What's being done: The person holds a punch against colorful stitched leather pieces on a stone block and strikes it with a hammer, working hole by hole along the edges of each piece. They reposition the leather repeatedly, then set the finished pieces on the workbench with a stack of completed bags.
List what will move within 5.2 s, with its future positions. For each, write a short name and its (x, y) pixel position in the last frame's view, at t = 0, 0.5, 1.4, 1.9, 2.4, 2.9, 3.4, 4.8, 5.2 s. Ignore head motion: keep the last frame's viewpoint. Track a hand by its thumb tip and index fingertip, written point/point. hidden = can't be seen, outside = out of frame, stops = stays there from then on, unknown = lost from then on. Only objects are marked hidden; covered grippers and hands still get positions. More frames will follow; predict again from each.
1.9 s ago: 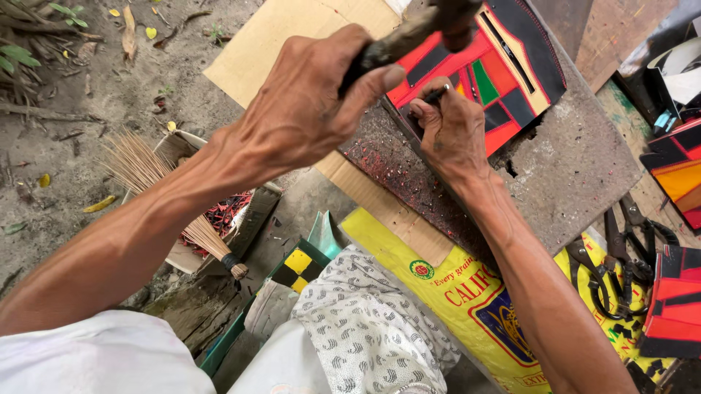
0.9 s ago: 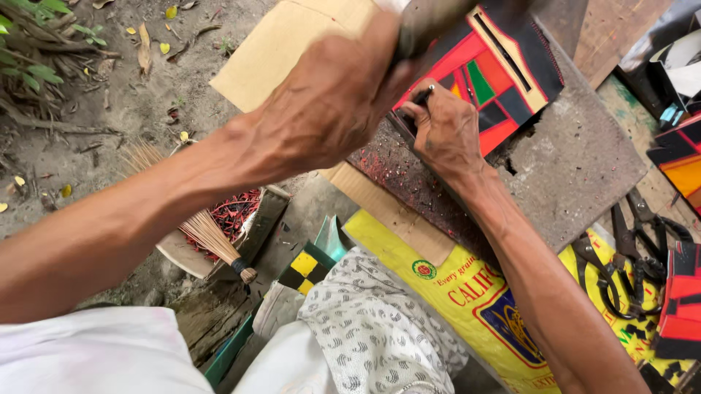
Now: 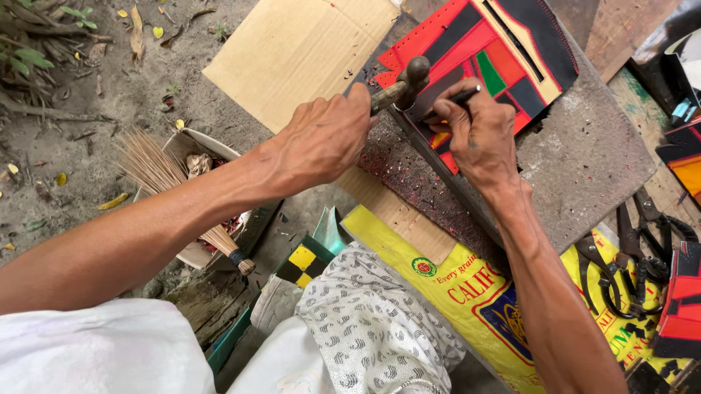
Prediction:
ball-peen hammer with wooden handle: (386, 97) (386, 96) (386, 98) (386, 99) (387, 99) (387, 98) (442, 69) (395, 110) (394, 110)
slim metal hole punch: (456, 101) (451, 102) (439, 98) (445, 101) (458, 108) (449, 110) (441, 111) (463, 116) (462, 117)
left hand: (377, 118)/(348, 116) (375, 122)/(348, 116) outside/(455, 12) (371, 124)/(339, 121) (371, 127)/(340, 122) (375, 122)/(345, 116) (424, 95)/(388, 87) (377, 139)/(347, 128) (377, 136)/(346, 129)
right hand: (443, 93)/(442, 100) (436, 102)/(439, 106) (424, 101)/(431, 104) (429, 100)/(436, 104) (446, 109)/(443, 112) (433, 113)/(439, 114) (427, 110)/(437, 110) (451, 116)/(452, 120) (450, 117)/(450, 120)

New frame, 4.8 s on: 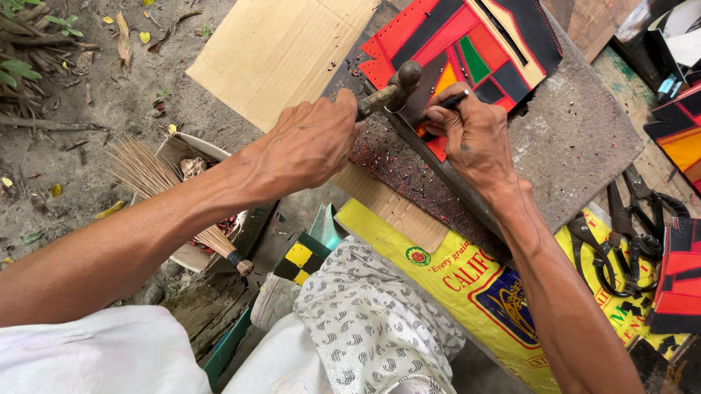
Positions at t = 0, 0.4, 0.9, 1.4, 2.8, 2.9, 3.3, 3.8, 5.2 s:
ball-peen hammer with wooden handle: (379, 100) (378, 100) (378, 98) (426, 82) (389, 116) (390, 116) (389, 114) (390, 115) (424, 98)
slim metal hole punch: (448, 103) (447, 104) (440, 104) (435, 105) (481, 101) (470, 112) (455, 116) (451, 118) (431, 113)
left hand: (363, 130)/(332, 121) (363, 127)/(332, 121) (357, 129)/(329, 122) (427, 103)/(381, 88) (352, 142)/(346, 139) (353, 143)/(347, 139) (363, 140)/(345, 135) (366, 141)/(346, 136) (409, 131)/(376, 119)
right hand: (436, 104)/(437, 107) (435, 105)/(435, 108) (430, 104)/(433, 108) (421, 108)/(427, 105) (472, 92)/(469, 100) (458, 110)/(457, 115) (442, 116)/(443, 120) (436, 116)/(440, 120) (421, 121)/(429, 105)

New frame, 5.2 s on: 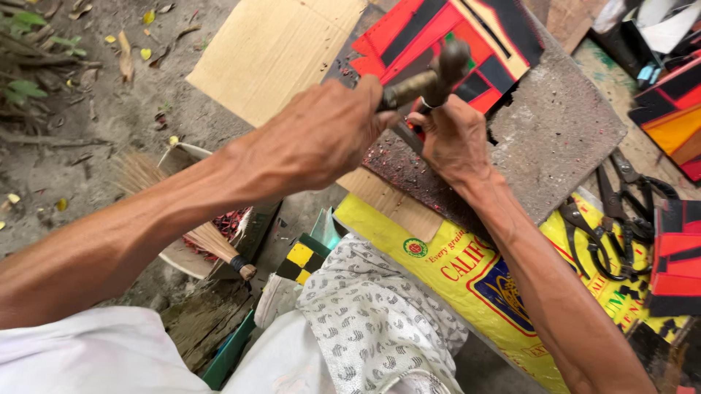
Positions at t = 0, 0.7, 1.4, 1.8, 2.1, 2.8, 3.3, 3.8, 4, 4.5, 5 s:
ball-peen hammer with wooden handle: (411, 89) (373, 95) (371, 95) (372, 95) (371, 94) (416, 34) (403, 42) (363, 64) (366, 95) (373, 99) (373, 97)
slim metal hole punch: (423, 108) (461, 75) (436, 92) (435, 89) (424, 88) (419, 89) (413, 91) (417, 88) (425, 95) (444, 100) (437, 99)
left hand: (399, 120)/(368, 111) (360, 118)/(336, 120) (360, 120)/(334, 119) (360, 121)/(335, 118) (360, 118)/(334, 116) (397, 81)/(363, 70) (403, 62)/(370, 57) (353, 97)/(325, 99) (356, 117)/(328, 123) (360, 125)/(333, 122) (360, 123)/(332, 120)
right hand: (414, 117)/(421, 101) (456, 59)/(451, 71) (424, 90)/(427, 94) (417, 90)/(421, 96) (413, 90)/(414, 91) (406, 91)/(409, 92) (400, 92)/(407, 92) (406, 94)/(413, 92) (411, 92)/(421, 97) (429, 102)/(428, 109) (425, 99)/(423, 104)

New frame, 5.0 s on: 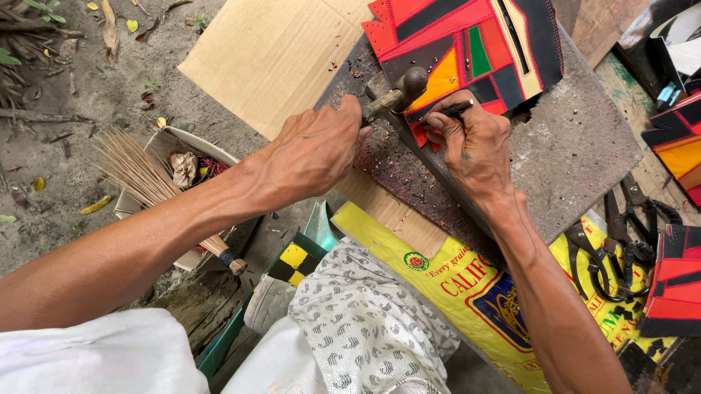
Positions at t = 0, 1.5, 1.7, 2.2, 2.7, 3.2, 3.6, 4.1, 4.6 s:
ball-peen hammer with wooden handle: (383, 104) (474, 45) (458, 61) (443, 63) (418, 88) (387, 114) (386, 114) (385, 114) (425, 96)
slim metal hole punch: (451, 111) (434, 107) (436, 107) (433, 105) (428, 110) (464, 103) (455, 114) (449, 115) (432, 112)
left hand: (368, 132)/(338, 126) (442, 98)/(409, 66) (430, 111)/(392, 89) (423, 105)/(392, 91) (417, 108)/(372, 99) (370, 138)/(342, 137) (371, 140)/(343, 135) (370, 138)/(341, 132) (421, 112)/(385, 95)
right hand: (438, 109)/(436, 114) (424, 114)/(428, 103) (423, 115)/(425, 99) (419, 113)/(425, 103) (417, 113)/(426, 106) (451, 95)/(450, 105) (438, 112)/(439, 117) (430, 116)/(435, 120) (424, 114)/(432, 115)

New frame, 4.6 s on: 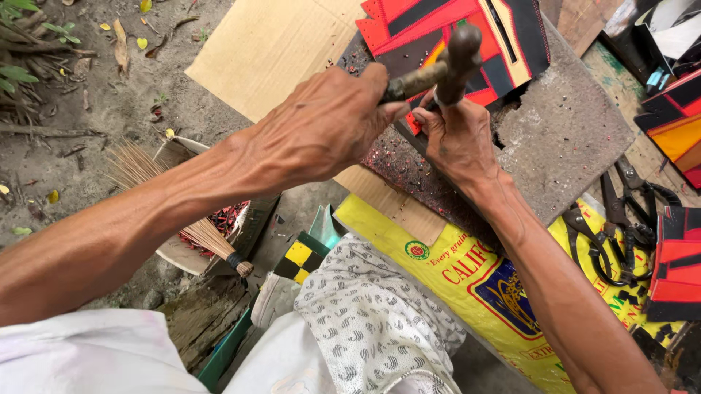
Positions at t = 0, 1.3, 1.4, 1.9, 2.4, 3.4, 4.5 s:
ball-peen hammer with wooden handle: (415, 82) (380, 105) (376, 103) (341, 61) (376, 3) (420, 11) (425, 20)
slim metal hole punch: (427, 104) (457, 93) (469, 96) (569, 66) (562, 160) (545, 167) (457, 86)
red and black patchwork leather piece: (447, 38) (461, 39) (461, 38) (457, 46) (468, 71) (472, 71) (472, 58)
left hand: (412, 97)/(378, 83) (366, 125)/(339, 125) (361, 124)/(334, 126) (359, 81)/(353, 73) (380, 40)/(376, 32) (410, 47)/(393, 26) (404, 52)/(398, 30)
right hand: (419, 106)/(427, 107) (437, 93)/(441, 105) (460, 80)/(450, 100) (564, 56)/(554, 75) (566, 145)/(543, 152) (551, 154)/(536, 162) (450, 79)/(444, 84)

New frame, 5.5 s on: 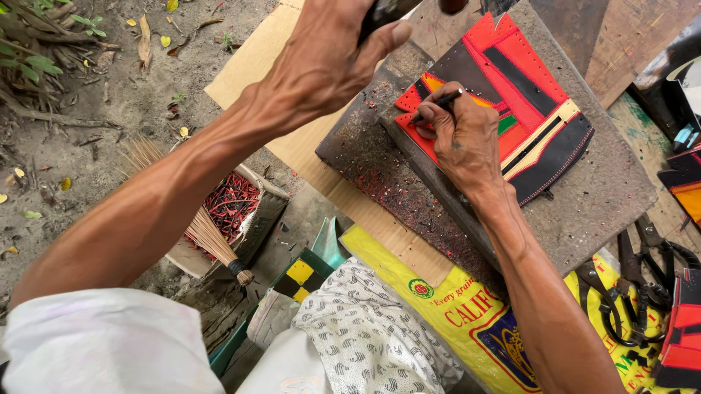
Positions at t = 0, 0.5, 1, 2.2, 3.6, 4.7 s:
ball-peen hammer with wooden handle: (386, 11) (379, 51) (426, 43) (370, 99) stops
slim metal hole punch: (441, 101) (440, 100) (432, 99) (427, 87) (434, 108) (430, 106)
left hand: (399, 34)/(390, 1) (377, 79)/(339, 79) (404, 73)/(381, 61) (357, 126)/(329, 128) (365, 115)/(332, 115) (364, 123)/(331, 127)
right hand: (425, 102)/(427, 109) (422, 100)/(426, 108) (412, 100)/(422, 105) (412, 93)/(416, 100) (420, 105)/(421, 112) (415, 105)/(422, 110)

